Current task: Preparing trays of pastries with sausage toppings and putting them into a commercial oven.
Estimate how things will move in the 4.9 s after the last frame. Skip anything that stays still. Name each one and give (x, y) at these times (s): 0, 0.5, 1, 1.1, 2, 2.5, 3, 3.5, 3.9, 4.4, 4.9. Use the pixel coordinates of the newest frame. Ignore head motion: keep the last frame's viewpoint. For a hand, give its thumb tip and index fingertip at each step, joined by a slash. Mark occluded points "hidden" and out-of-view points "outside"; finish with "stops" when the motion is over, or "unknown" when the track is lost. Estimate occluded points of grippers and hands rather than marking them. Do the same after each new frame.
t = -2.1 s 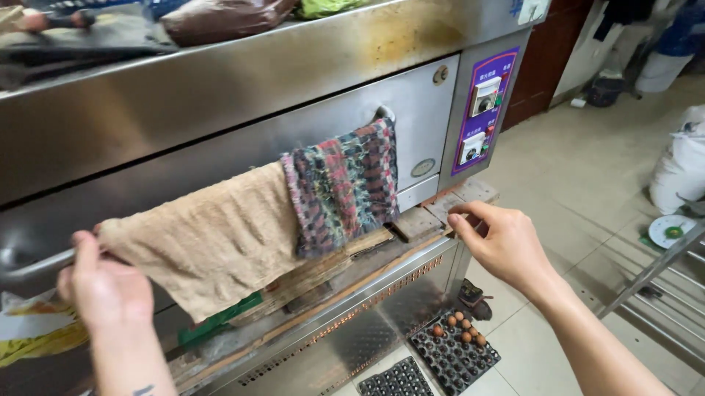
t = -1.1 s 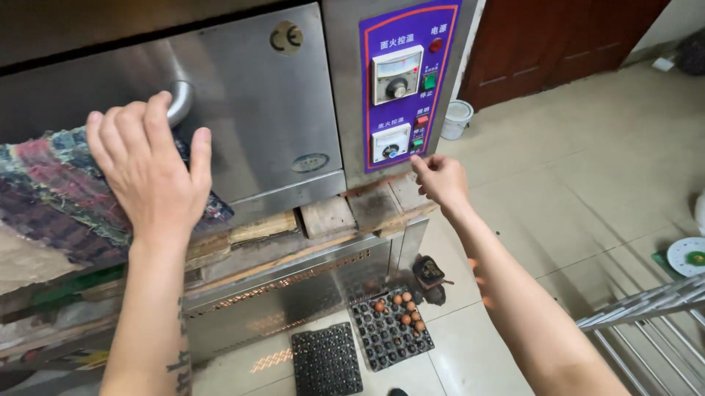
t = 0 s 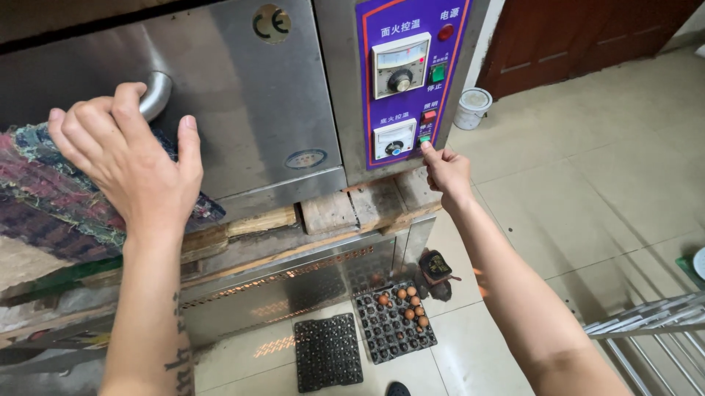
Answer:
left hand: (186, 119)/(141, 88) (192, 119)/(150, 90) (208, 124)/(166, 92) (210, 124)/(168, 92) unknown
right hand: (427, 143)/(433, 165) (429, 147)/(436, 168) (440, 156)/(447, 174) (447, 174)/(449, 184) outside outside unknown

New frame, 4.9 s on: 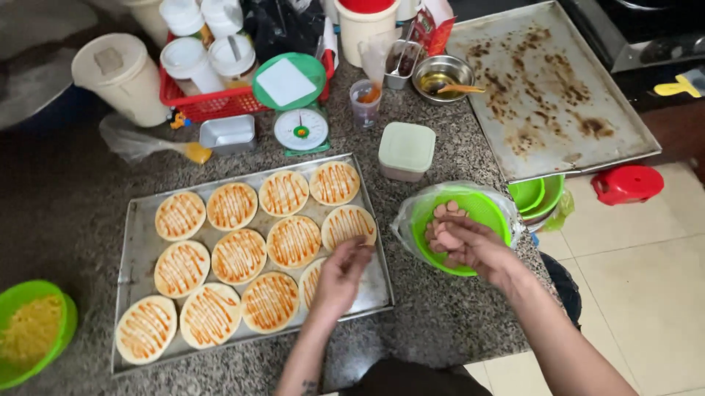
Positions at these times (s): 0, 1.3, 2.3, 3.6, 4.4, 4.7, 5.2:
handful of pink sausage slices: (449, 236) (395, 213) (383, 210) (377, 217) (378, 208) (379, 211) (376, 219)
pink sausage slice: hidden hidden (348, 203) (337, 189) stops
left hand: (367, 256)/(366, 239) (325, 212)/(325, 218) (343, 203)/(340, 208) (358, 205)/(357, 206) (346, 207)/(345, 210) (345, 210)/(341, 213) (358, 209)/(356, 206)
right hand: (451, 227)/(445, 222) (395, 200)/(389, 202) (378, 203)/(376, 206) (369, 199)/(366, 207) (378, 194)/(376, 201) (378, 197)/(375, 203) (370, 203)/(367, 206)

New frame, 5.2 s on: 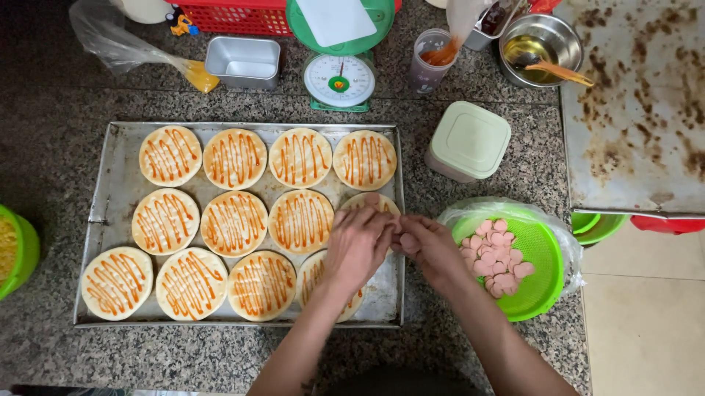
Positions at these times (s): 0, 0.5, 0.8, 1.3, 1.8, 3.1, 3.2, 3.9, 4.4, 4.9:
handful of pink sausage slices: (407, 239) (404, 237) (405, 237) (403, 237) (394, 239) (397, 242) (397, 242) (410, 261) (413, 260) (400, 254)
left hand: (391, 228)/(389, 223) (360, 222)/(364, 222) (368, 226)/(368, 225) (364, 221)/(359, 223) (384, 234)/(386, 227) (368, 233)/(361, 235) (367, 233)/(360, 234) (358, 242)/(356, 249) (364, 247)/(358, 249) (389, 259)/(388, 248)
right hand: (404, 217)/(399, 219) (405, 221)/(398, 224) (406, 222)/(400, 225) (405, 224)/(398, 227) (397, 226)/(391, 229) (403, 237)/(398, 237) (401, 238)/(396, 237) (409, 240)/(398, 236) (415, 240)/(407, 238) (406, 233)/(396, 231)

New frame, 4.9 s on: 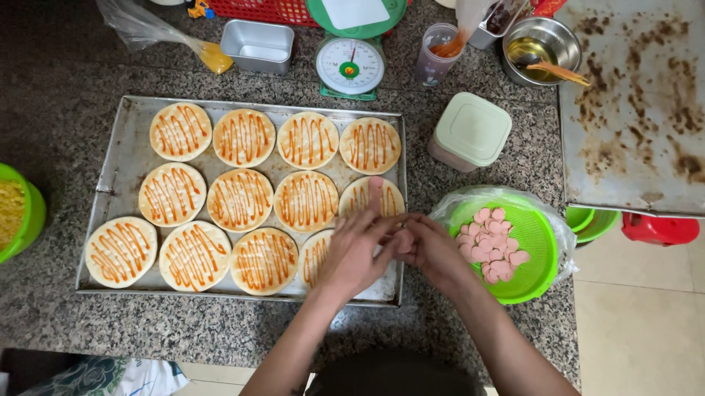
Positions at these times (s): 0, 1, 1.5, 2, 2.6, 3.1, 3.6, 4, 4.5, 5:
handful of pink sausage slices: (404, 240) (394, 227) (402, 209) stops
left hand: (396, 241)/(395, 231) (384, 230)/(383, 228) (361, 184)/(355, 192) (361, 179)/(355, 184) (361, 176)/(354, 182) (389, 204)/(386, 202) (384, 210)/(384, 210) (354, 193)/(352, 195) (350, 186)/(345, 193) (351, 188)/(346, 193)
right hand: (412, 220)/(402, 218) (398, 216)/(387, 208) (407, 203)/(400, 197) (406, 201)/(399, 203) (408, 196)/(398, 200) (404, 196)/(397, 200) (399, 197)/(396, 200) (402, 199)/(400, 203) stops

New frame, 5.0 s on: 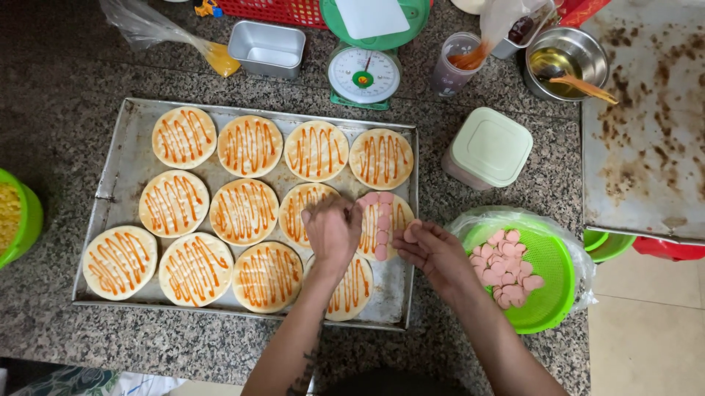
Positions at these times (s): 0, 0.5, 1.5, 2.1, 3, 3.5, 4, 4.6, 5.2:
handful of pink sausage slices: (411, 233) (411, 233) (401, 240) (401, 238) (401, 236) (400, 245) (400, 246) (395, 249) (393, 250)
left hand: (360, 207)/(355, 211) (361, 208)/(354, 214) (394, 246)/(389, 243) (396, 246)/(396, 243) (357, 222)/(356, 229) (352, 222)/(344, 227) (351, 222)/(345, 226) (385, 251)/(393, 235) (380, 249)/(382, 243)
right hand: (415, 226)/(408, 228) (416, 224)/(408, 229) (406, 231)/(400, 234) (405, 235)/(399, 226) (411, 231)/(400, 227) (401, 238)/(395, 235) (402, 239)/(394, 232) (402, 240)/(393, 233) (397, 242)/(388, 227)

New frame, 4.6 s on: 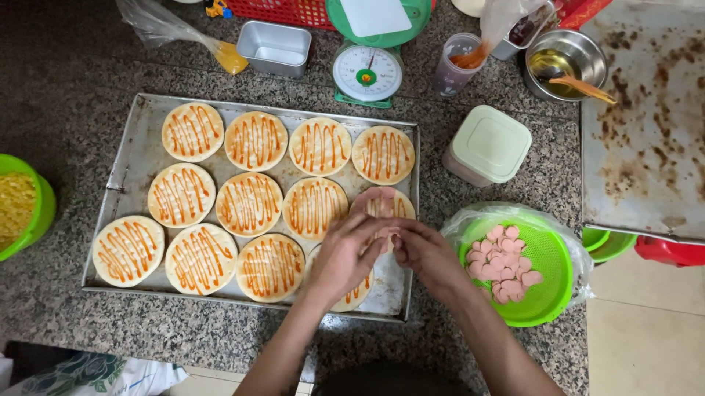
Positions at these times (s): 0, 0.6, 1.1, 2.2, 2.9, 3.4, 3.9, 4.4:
handful of pink sausage slices: (395, 240) (393, 241) (394, 241) (388, 238) (390, 243) (420, 261) (420, 261) (417, 249)
pink sausage slice: hidden (379, 230) (349, 227) hidden hidden (358, 226) stops
pink sausage slice: hidden hidden hidden hidden (387, 243) (353, 235) (364, 237) hidden
left hand: (385, 240)/(394, 225) (380, 238)/(383, 233) (348, 230)/(351, 230) (367, 231)/(369, 227) (381, 247)/(384, 241) (351, 237)/(348, 240) (360, 241)/(355, 243) (388, 245)/(387, 247)
right hand: (402, 231)/(393, 225) (397, 233)/(388, 219) (402, 235)/(393, 229) (395, 238)/(391, 235) (397, 238)/(389, 240) (415, 232)/(400, 236) (416, 233)/(400, 235) (422, 227)/(406, 214)

